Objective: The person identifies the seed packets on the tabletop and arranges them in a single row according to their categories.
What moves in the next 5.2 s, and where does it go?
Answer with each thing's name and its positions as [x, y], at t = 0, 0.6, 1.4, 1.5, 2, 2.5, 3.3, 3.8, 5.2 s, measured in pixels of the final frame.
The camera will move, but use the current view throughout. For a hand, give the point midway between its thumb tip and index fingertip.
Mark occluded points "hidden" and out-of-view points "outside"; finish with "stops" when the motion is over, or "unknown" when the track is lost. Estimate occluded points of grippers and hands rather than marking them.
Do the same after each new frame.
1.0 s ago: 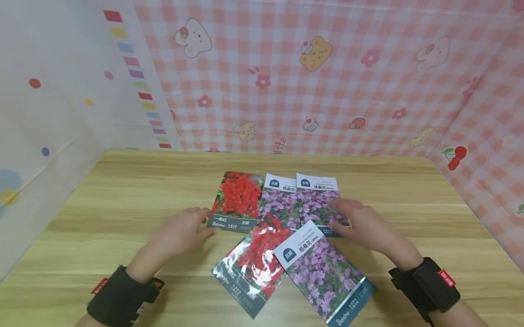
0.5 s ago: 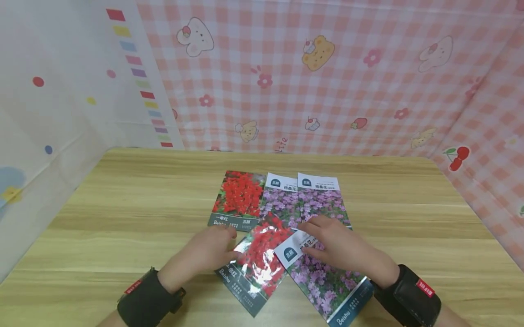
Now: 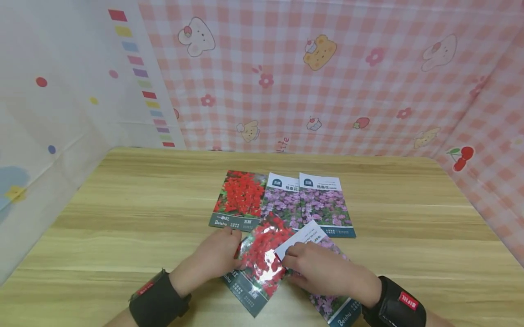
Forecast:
red flower seed packet: [257, 262] [257, 262] [258, 260] [256, 260] [243, 243] [250, 227] [261, 228] [261, 228] [167, 207]
left hand: [242, 250] [240, 249] [238, 247] [237, 247] [225, 229] [229, 219] [240, 232] [240, 231] [149, 208]
right hand: [284, 271] [285, 277] [285, 277] [285, 277] [287, 263] [283, 234] [288, 235] [289, 235] [245, 240]

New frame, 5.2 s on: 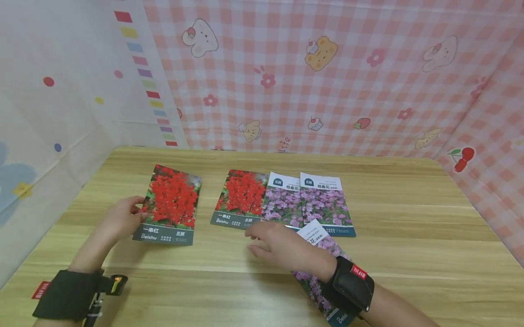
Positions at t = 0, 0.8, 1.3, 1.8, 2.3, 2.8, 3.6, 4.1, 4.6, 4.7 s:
red flower seed packet: [169, 204] hidden hidden [144, 210] stops
right hand: [246, 238] [233, 264] [236, 270] [240, 269] [256, 247] [266, 235] [264, 235] [259, 238] stops

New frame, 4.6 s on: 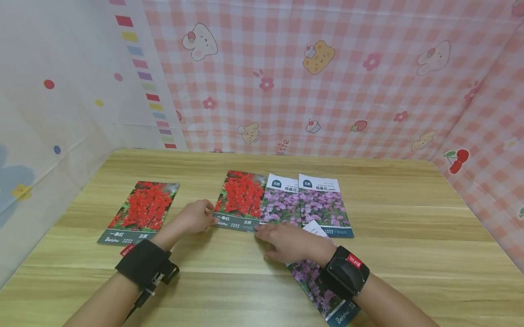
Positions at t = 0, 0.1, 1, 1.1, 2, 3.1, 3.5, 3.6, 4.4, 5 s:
red flower seed packet: [240, 200] [240, 200] [239, 197] [239, 197] [236, 197] [242, 194] [244, 190] [244, 191] [233, 195] [209, 211]
left hand: [217, 213] [216, 213] [217, 211] [217, 210] [213, 207] [215, 213] [218, 215] [218, 216] [207, 218] [186, 227]
right hand: [259, 241] [258, 241] [258, 242] [258, 242] [265, 234] [264, 221] [266, 221] [268, 221] [259, 221] [239, 237]

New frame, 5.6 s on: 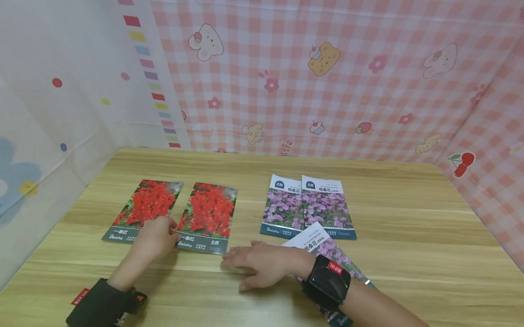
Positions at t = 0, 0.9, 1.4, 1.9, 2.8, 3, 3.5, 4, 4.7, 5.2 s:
left hand: [181, 231] [201, 247] [199, 246] [197, 245] [214, 239] [223, 235] [247, 226] [259, 229] [280, 246] [284, 253]

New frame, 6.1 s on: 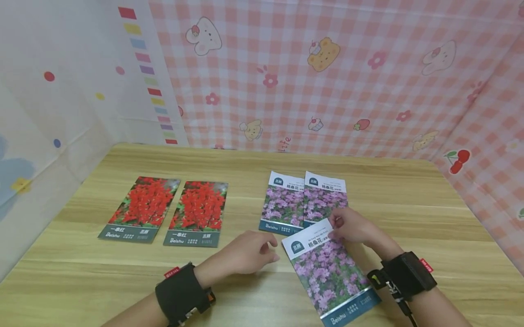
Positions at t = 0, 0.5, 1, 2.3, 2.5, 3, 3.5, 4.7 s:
purple flower seed packet: [328, 270] [315, 260] [301, 245] [285, 238] [281, 236] [266, 224] [259, 207] [247, 211]
left hand: [277, 248] [274, 248] [274, 246] [261, 230] [257, 228] [245, 217] [236, 203] [226, 202]
right hand: [327, 229] [324, 219] [320, 212] [311, 211] [309, 211] [301, 215] [283, 210] [264, 222]

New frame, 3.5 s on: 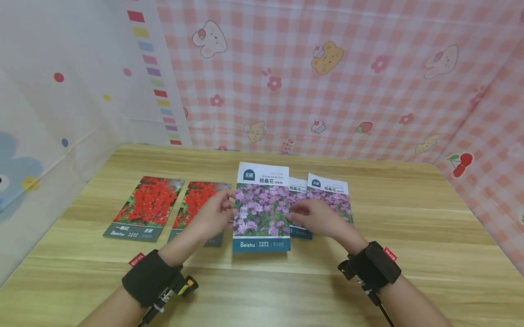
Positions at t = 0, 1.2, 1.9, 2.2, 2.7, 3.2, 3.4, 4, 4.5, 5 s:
purple flower seed packet: [262, 207] [250, 212] stops
left hand: [239, 203] [230, 203] [234, 210] [242, 226] [244, 238] [243, 239] [244, 236] [265, 233] [280, 239] [277, 240]
right hand: [286, 211] [267, 222] [266, 234] [268, 234] [267, 234] [267, 228] [272, 222] [295, 220] [296, 225] [302, 227]

